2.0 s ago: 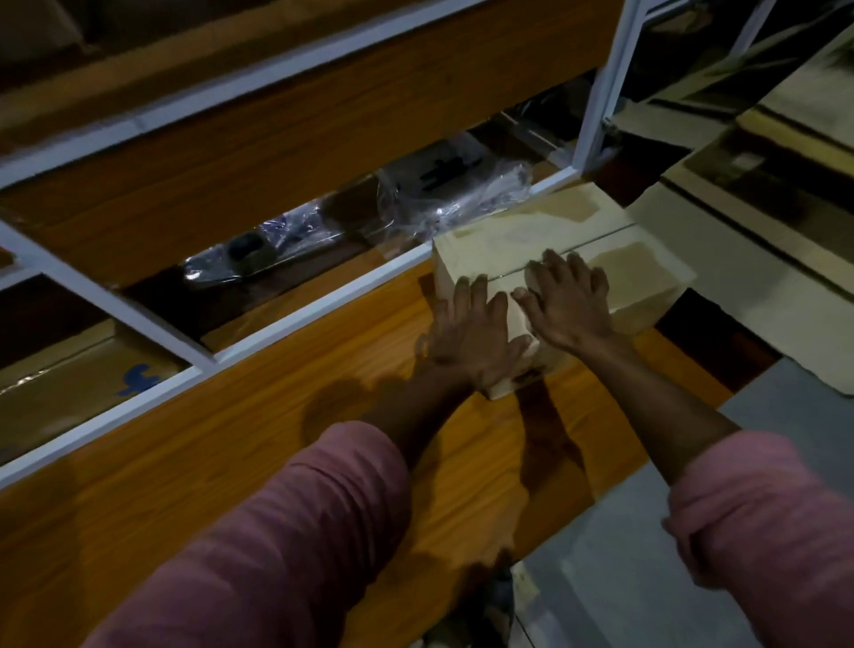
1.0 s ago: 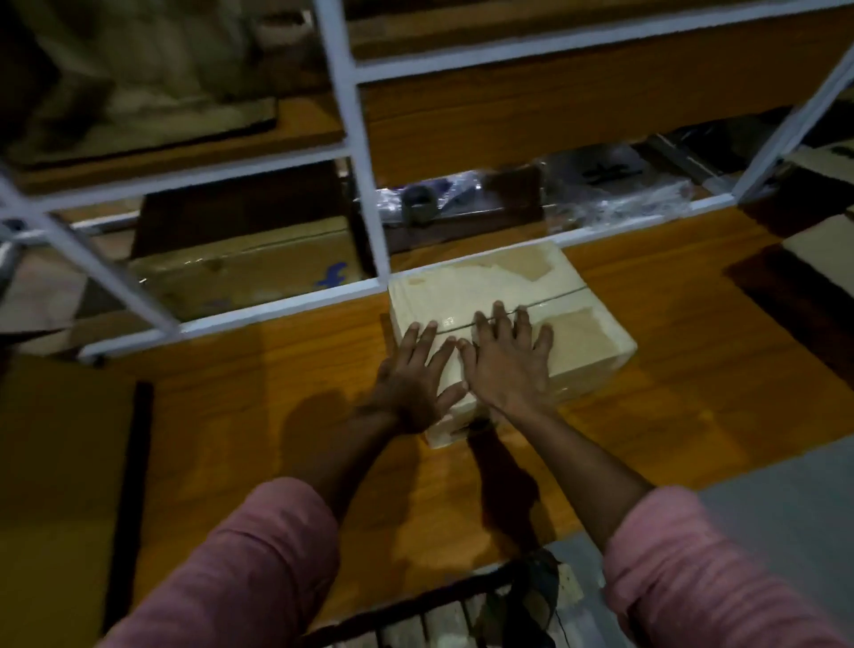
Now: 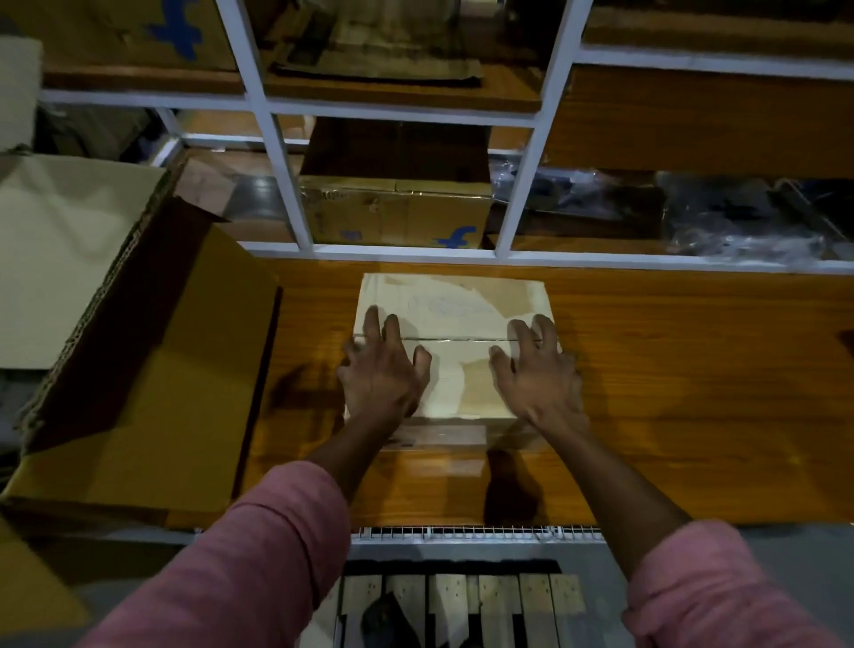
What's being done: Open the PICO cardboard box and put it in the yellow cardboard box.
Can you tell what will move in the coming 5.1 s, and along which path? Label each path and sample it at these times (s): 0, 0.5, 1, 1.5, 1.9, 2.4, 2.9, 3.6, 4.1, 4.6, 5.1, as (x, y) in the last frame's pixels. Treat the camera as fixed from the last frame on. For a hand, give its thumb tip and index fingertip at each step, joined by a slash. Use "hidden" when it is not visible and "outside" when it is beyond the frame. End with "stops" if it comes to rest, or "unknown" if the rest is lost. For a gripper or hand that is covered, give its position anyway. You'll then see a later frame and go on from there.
small PICO cardboard box: (456, 354) (459, 352) (472, 401) (480, 390) (491, 406) (478, 350) (478, 387) (468, 375) (464, 394) (473, 332) (332, 23)
left hand: (427, 350)/(392, 319) (429, 356)/(392, 318) (437, 434)/(376, 386) (402, 476)/(387, 395) (415, 375)/(357, 342) (422, 371)/(355, 308) (413, 417)/(389, 399) (443, 440)/(412, 360) (430, 463)/(408, 381) (424, 414)/(391, 313) (240, 248)/outside
right hand: (494, 349)/(514, 327) (499, 353)/(524, 326) (519, 429)/(551, 388) (535, 466)/(541, 411) (584, 381)/(614, 365) (550, 361)/(597, 295) (565, 420)/(572, 403) (496, 439)/(530, 364) (489, 464)/(523, 388) (510, 417)/(563, 326) (451, 228)/(575, 6)

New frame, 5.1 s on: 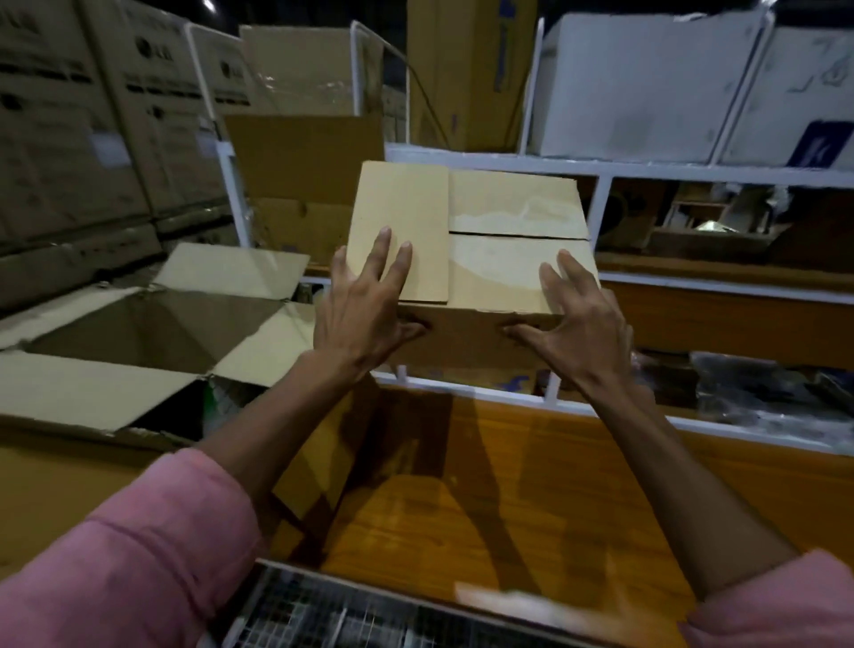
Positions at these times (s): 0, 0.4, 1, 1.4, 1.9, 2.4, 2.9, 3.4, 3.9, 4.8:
small PICO cardboard box: (470, 267) (336, 223) (112, 262) (136, 317) (148, 349) (143, 358) (157, 363) (177, 363) (179, 368) (179, 371)
left hand: (424, 327)/(403, 241) (294, 281)/(265, 191) (68, 292)/(65, 227) (90, 343)/(108, 292) (109, 352)/(119, 354) (105, 349)/(117, 361) (102, 352)/(115, 362) (158, 372)/(178, 376) (120, 359)/(116, 358) (134, 383)/(137, 382)
right hand: (500, 323)/(545, 265) (364, 272)/(417, 217) (106, 279)/(170, 244) (129, 331)/(176, 323) (155, 358)/(181, 363) (156, 370)/(174, 379) (169, 384)/(175, 378) (179, 397)/(191, 390) (186, 392)/(192, 382) (221, 341)/(219, 336)

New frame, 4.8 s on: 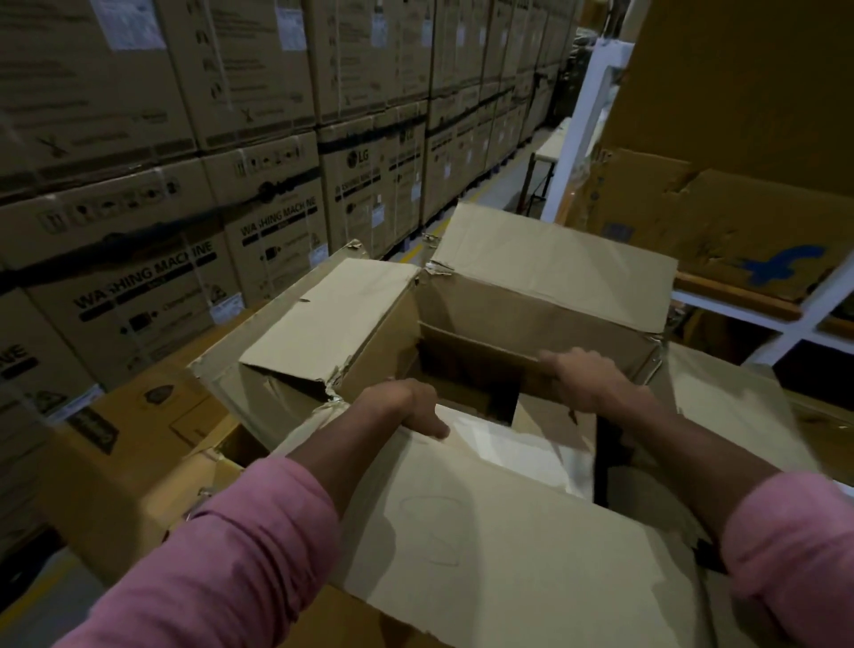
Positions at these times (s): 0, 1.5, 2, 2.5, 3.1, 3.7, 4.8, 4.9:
small PICO cardboard box: (494, 414) (500, 404) (506, 390) (512, 399) (520, 410) (512, 396) (522, 399) (520, 399)
left hand: (447, 429)/(427, 411) (452, 430)/(447, 405) (473, 374)/(457, 374) (446, 434)/(450, 403) (452, 437)/(442, 397) (453, 420)/(438, 399) (508, 391)/(474, 396) (501, 383)/(466, 390)
right hand: (554, 380)/(538, 365) (510, 381)/(503, 364) (498, 376)/(518, 380) (517, 417)/(534, 414) (605, 392)/(599, 373) (596, 380)/(592, 369) stops

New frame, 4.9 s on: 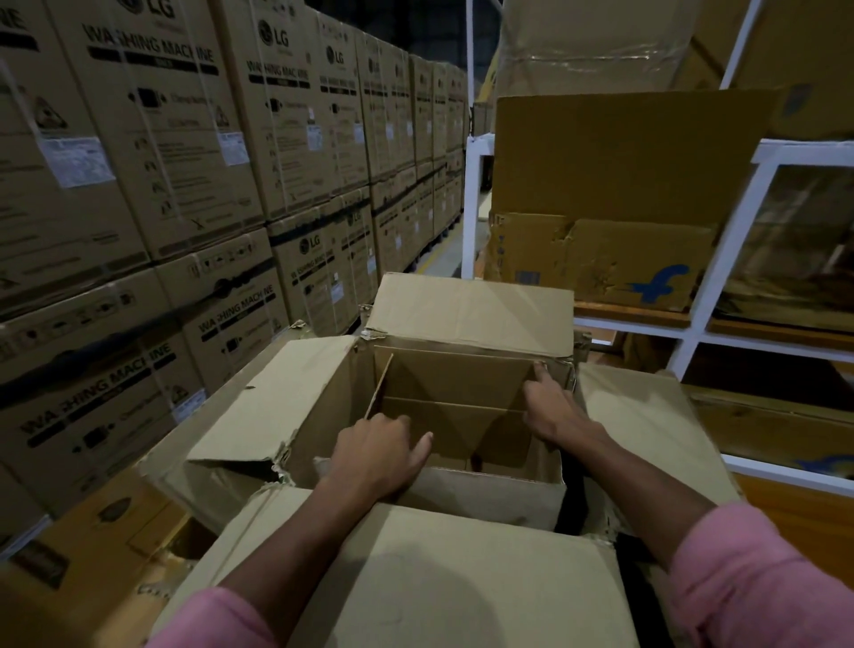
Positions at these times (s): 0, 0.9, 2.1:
right hand: (527, 408)/(527, 397) (529, 391)/(535, 388) (499, 388)/(507, 383)

